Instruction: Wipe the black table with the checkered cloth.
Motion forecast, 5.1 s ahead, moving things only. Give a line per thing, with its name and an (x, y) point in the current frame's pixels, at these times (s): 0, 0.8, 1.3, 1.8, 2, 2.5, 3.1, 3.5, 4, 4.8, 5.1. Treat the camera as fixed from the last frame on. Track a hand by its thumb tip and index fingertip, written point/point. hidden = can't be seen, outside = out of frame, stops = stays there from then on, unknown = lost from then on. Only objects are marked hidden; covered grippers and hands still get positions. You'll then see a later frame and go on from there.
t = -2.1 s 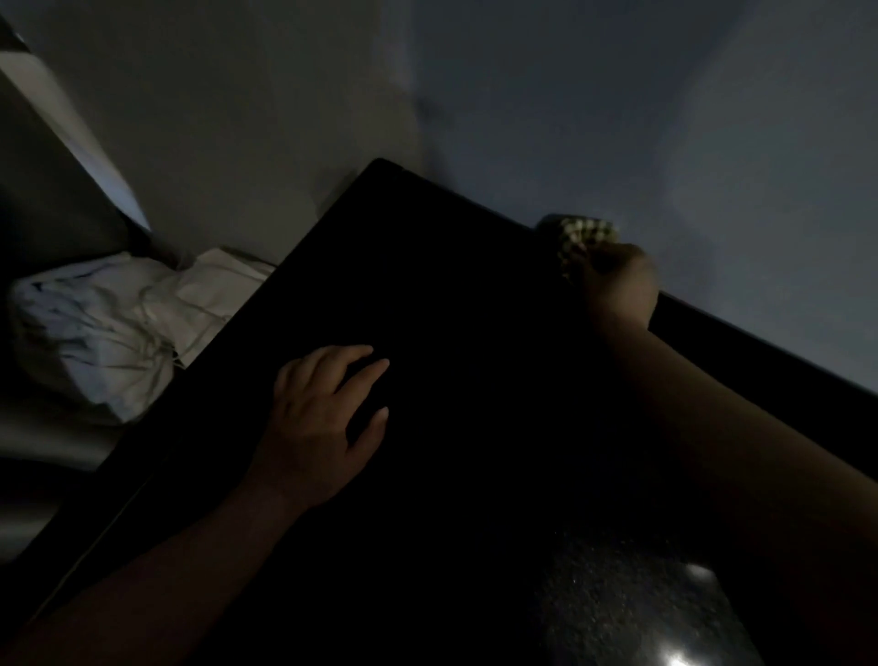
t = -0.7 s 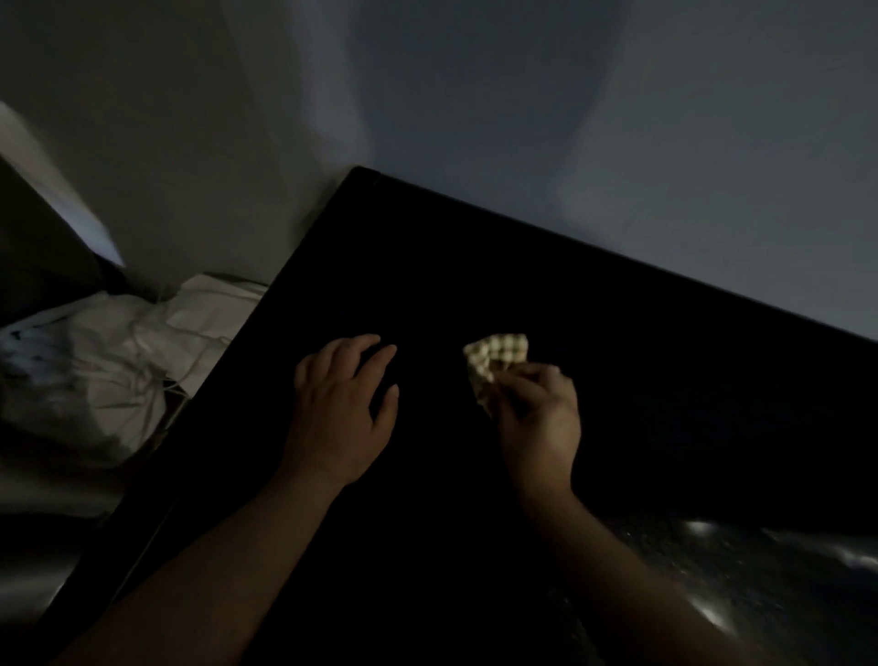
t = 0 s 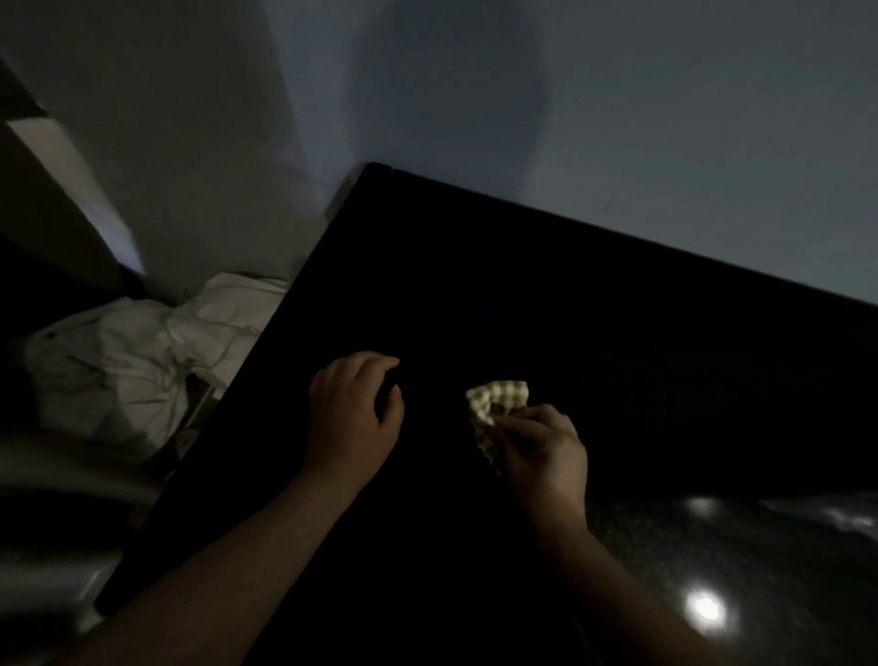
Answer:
yellow checkered cloth: (492, 408) (487, 479) (429, 593) (402, 648) (469, 479) (510, 254) (508, 188) (494, 212) (445, 274) (486, 286) (433, 356)
left hand: (394, 388)/(395, 367) (303, 543)/(306, 498) (275, 597)/(279, 528) (268, 575)/(280, 523) (299, 514)/(307, 468) (366, 337)/(348, 313) (371, 322)/(353, 293) stops
right hand: (489, 432)/(485, 417) (480, 514)/(483, 489) (428, 637)/(432, 606) outside (467, 505)/(472, 485) (509, 254)/(519, 251) (494, 203)/(503, 216) (492, 233)/(496, 231) (449, 295)/(449, 285) (486, 308)/(486, 296) (435, 386)/(432, 366)

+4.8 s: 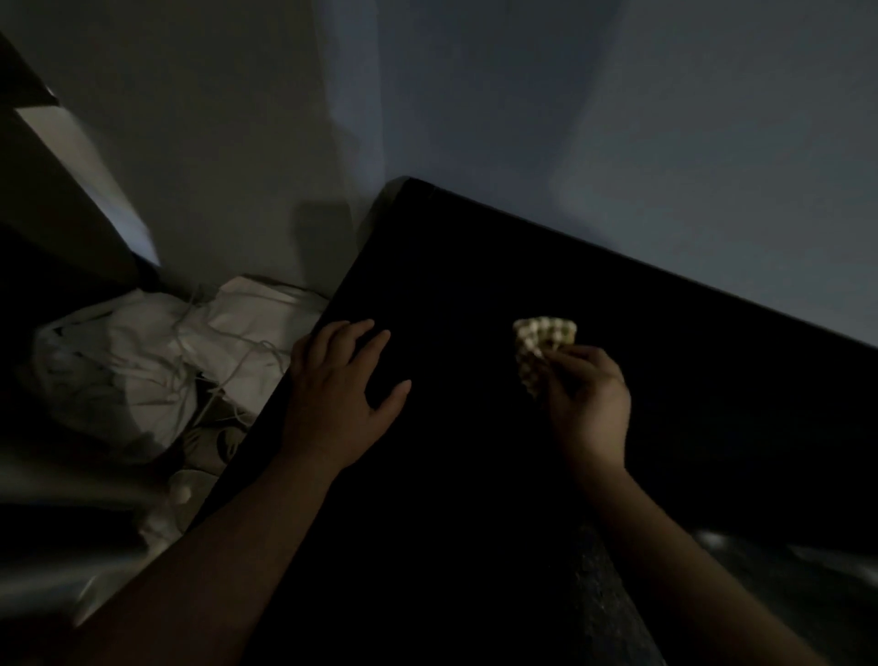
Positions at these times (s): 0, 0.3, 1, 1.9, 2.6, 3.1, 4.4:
yellow checkered cloth: (539, 343) (475, 427) (483, 473) (488, 547) outside (440, 642) (474, 238)
left hand: (405, 379)/(384, 335) (403, 379)/(382, 336) (379, 429)/(375, 394) (286, 578)/(272, 496) outside/(224, 638) (240, 624)/(248, 539) (296, 426)/(288, 383)
right hand: (537, 369)/(538, 354) (476, 463)/(474, 439) (481, 504)/(480, 486) (470, 578)/(481, 558) outside outside/(439, 662) (469, 258)/(477, 261)

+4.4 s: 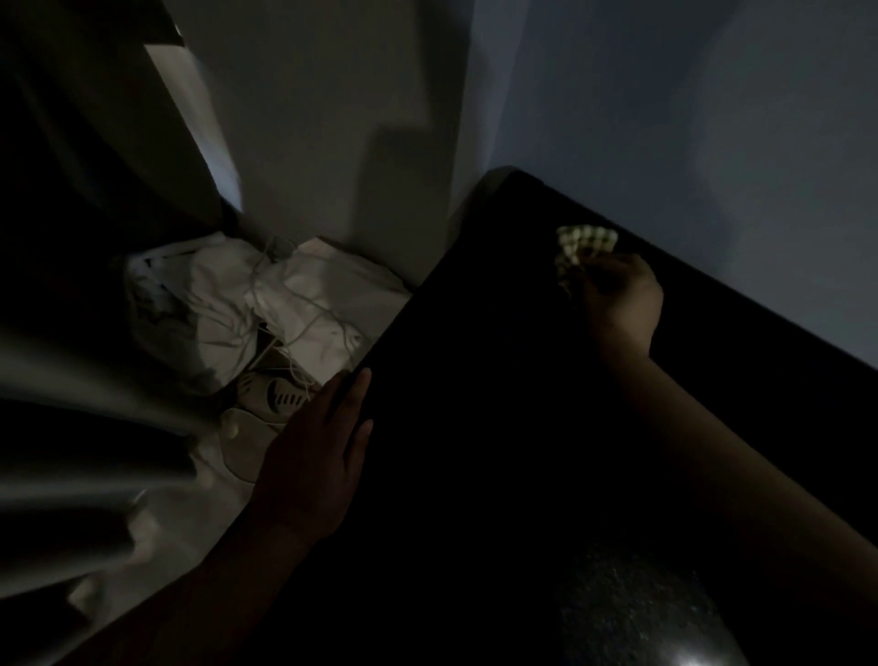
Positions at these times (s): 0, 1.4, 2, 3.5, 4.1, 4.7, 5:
yellow checkered cloth: (580, 249) (540, 371) (503, 418) (402, 570) (371, 658) outside (537, 510)
left hand: (372, 419)/(368, 370) (369, 419)/(368, 373) (370, 420)/(369, 367) (266, 538)/(271, 486) (255, 549)/(272, 489) (271, 533)/(266, 482) (341, 452)/(333, 406)
right hand: (571, 269)/(577, 273) (542, 398)/(542, 389) (501, 453)/(504, 426) (387, 622)/(398, 590) outside outside (537, 533)/(544, 511)

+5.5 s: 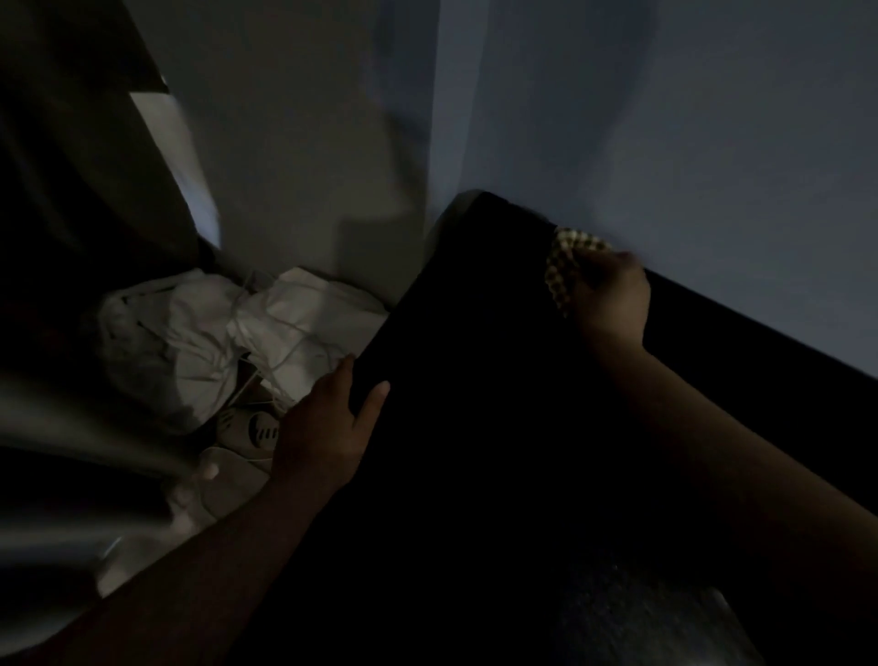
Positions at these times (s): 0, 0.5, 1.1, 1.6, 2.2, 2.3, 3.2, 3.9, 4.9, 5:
yellow checkered cloth: (569, 258) (545, 216) (544, 235) (539, 253) (508, 299) (493, 309) (399, 400) (381, 431) (308, 567) (262, 611)
left hand: (382, 380)/(359, 359) (380, 374)/(364, 381) (381, 370)/(367, 379) (378, 371)/(363, 381) (364, 369)/(359, 380) (363, 368)/(359, 378) (297, 456)/(312, 465) (261, 494)/(271, 483) (213, 576)/(222, 554) (208, 579)/(220, 548)
right hand: (569, 263)/(565, 254) (536, 230)/(547, 239) (536, 247)/(540, 256) (536, 265)/(537, 276) (497, 311)/(501, 313) (478, 327)/(484, 324) (391, 425)/(394, 416) (372, 457)/(378, 444) (288, 619)/(299, 588) (241, 663)/(249, 634)

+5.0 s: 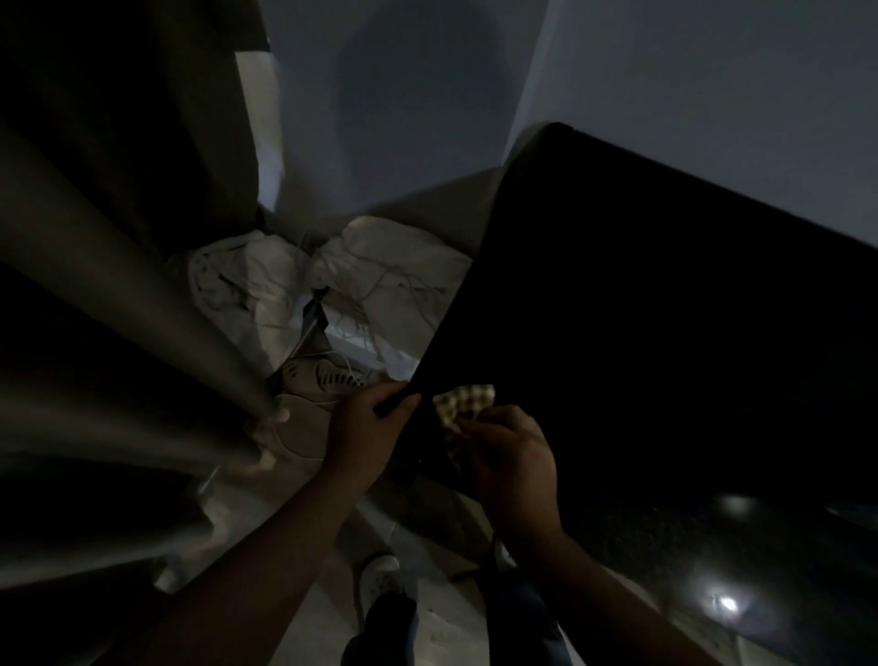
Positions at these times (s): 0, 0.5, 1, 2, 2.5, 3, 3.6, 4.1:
yellow checkered cloth: (461, 409) (445, 447) (560, 290) (568, 148) (479, 328) (400, 525) (556, 260) (499, 282)
left hand: (415, 394)/(412, 380) (400, 409)/(398, 395) (409, 339)/(410, 336) (491, 244)/(492, 249) (375, 346)/(383, 356) (313, 411)/(321, 425) (392, 319)/(400, 334) (401, 294)/(406, 311)
right hand: (453, 443)/(455, 424) (430, 492)/(435, 466) (558, 298)/(562, 292) (558, 156)/(561, 153) (467, 355)/(467, 331) (414, 534)/(406, 518) (555, 251)/(563, 247) (490, 307)/(494, 297)

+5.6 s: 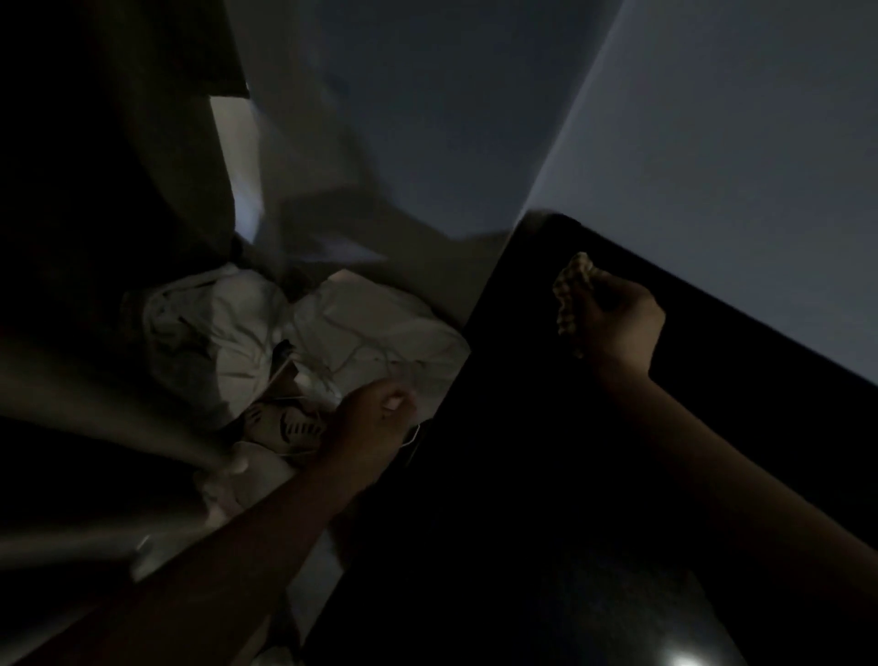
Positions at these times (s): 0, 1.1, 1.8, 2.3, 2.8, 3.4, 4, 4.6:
yellow checkered cloth: (573, 286) (565, 239) (528, 284) (498, 322) (510, 334) (475, 395) (437, 460) (407, 520)
left hand: (421, 394)/(416, 404) (482, 359)/(480, 343) (443, 409)/(445, 395) (393, 425)/(388, 418) (351, 448)/(351, 437) (335, 459)/(335, 452) (302, 477)/(303, 468) (276, 509)/(279, 503)
right hand: (575, 272)/(575, 269) (557, 251)/(561, 249) (517, 303)/(524, 293) (488, 344)/(493, 331) (496, 348)/(502, 346) (464, 410)/(471, 411) (436, 476)/(442, 476) (393, 561)/(405, 530)

